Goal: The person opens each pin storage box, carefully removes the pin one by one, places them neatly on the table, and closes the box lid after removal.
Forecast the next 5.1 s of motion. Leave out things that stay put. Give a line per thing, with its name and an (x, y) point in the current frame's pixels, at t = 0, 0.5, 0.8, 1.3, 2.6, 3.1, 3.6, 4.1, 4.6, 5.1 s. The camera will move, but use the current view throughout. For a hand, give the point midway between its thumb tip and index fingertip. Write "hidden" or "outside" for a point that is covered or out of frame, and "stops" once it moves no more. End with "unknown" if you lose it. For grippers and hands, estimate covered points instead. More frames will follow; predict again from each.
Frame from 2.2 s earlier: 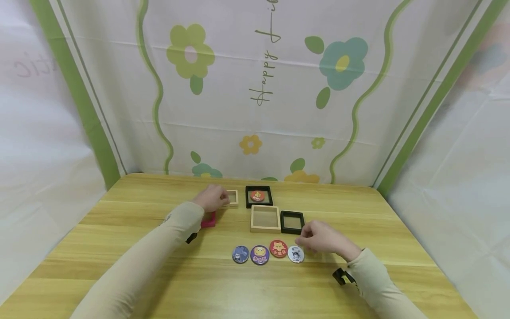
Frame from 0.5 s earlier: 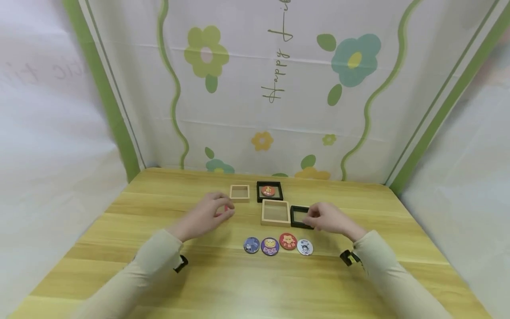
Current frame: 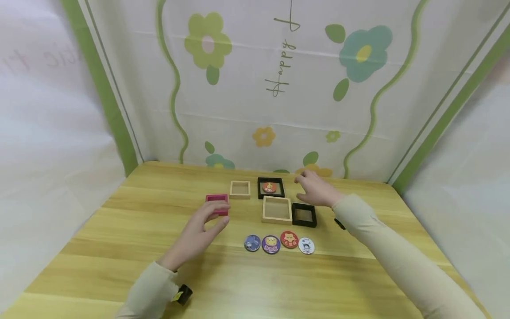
large black pin storage box: (271, 188) (271, 188) (270, 187) (270, 187) (272, 184) (277, 182) (272, 178) (276, 175) (285, 175) (280, 187)
orange thumbs-up pin: (269, 187) (269, 187) (269, 187) (269, 187) (272, 183) (277, 181) (272, 176) (276, 174) (285, 174) (280, 186)
left hand: (229, 214) (221, 216) (217, 214) (216, 215) (216, 215) (217, 217) (219, 218) stops
right hand: (296, 190) (279, 182) (277, 183) (276, 185) (276, 184) (280, 183) (277, 179) (280, 177) (290, 178) (285, 192)

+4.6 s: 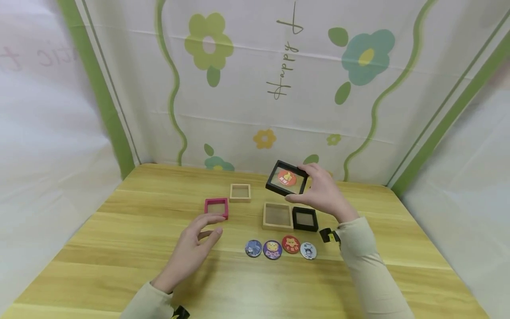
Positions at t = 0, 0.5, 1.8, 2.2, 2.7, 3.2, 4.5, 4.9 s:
large black pin storage box: (287, 179) (282, 192) (249, 241) (245, 238) (240, 231) stops
orange thumbs-up pin: (287, 178) (282, 190) (247, 238) (242, 235) (236, 229) (236, 231) stops
left hand: (222, 226) (223, 226) (237, 246) (237, 244) (232, 236) (237, 237) (243, 245) (244, 247)
right hand: (292, 182) (288, 196) (253, 243) (250, 238) (249, 231) stops

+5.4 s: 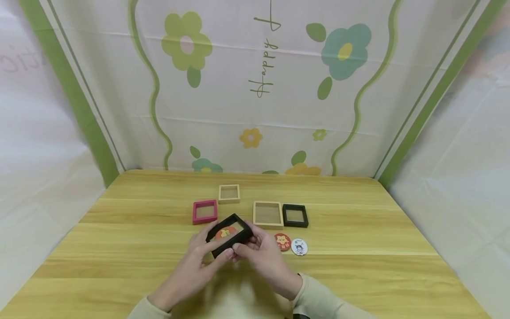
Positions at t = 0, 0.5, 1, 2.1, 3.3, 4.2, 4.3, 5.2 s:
large black pin storage box: (229, 236) (230, 234) (234, 239) (238, 243) (238, 244) (233, 249) (233, 249) (242, 239)
orange thumbs-up pin: (226, 234) (227, 233) (230, 238) (235, 240) (238, 240) (232, 248) (232, 248) (223, 236)
left hand: (233, 248) (227, 240) (229, 241) (229, 243) (230, 243) (234, 247) (234, 247) (220, 238)
right hand: (236, 234) (237, 230) (236, 234) (238, 232) (244, 232) (238, 239) (238, 239) (247, 228)

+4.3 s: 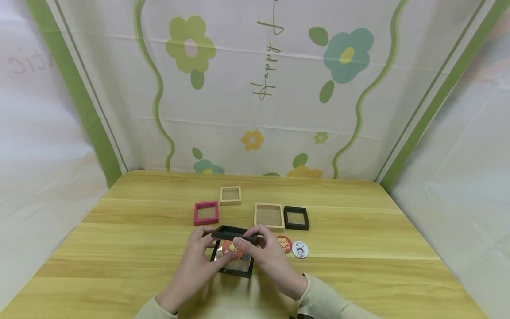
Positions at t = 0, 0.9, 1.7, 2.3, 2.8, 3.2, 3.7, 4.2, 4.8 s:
large black pin storage box: (234, 251) (243, 240) (262, 223) (272, 213) (272, 214) (272, 214) (272, 214) (274, 212) (280, 206)
orange thumbs-up pin: (233, 249) (224, 237) (224, 232) (223, 241) (226, 246) stops
left hand: (235, 248) (221, 239) (221, 233) (221, 242) (223, 246) (223, 246) (223, 247) (223, 247) (211, 232)
right hand: (239, 240) (248, 230) (268, 216) (279, 204) (279, 204) (278, 204) (278, 204) (282, 202) (285, 195)

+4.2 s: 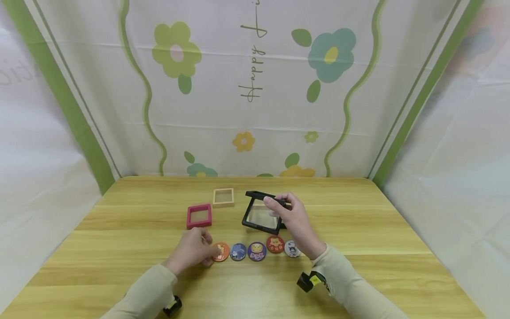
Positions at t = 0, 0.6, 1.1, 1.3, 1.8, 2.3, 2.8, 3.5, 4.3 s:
large black pin storage box: (264, 213) (271, 207) (268, 191) (265, 188) (259, 185) (260, 183) (259, 186) (252, 192) (251, 193)
left hand: (215, 250) (202, 235) (195, 233) (194, 233) (195, 235) (195, 236) (196, 239) (200, 243) (201, 245)
right hand: (271, 202) (275, 195) (272, 180) (269, 177) (262, 174) (261, 172) (258, 175) (252, 180) (253, 184)

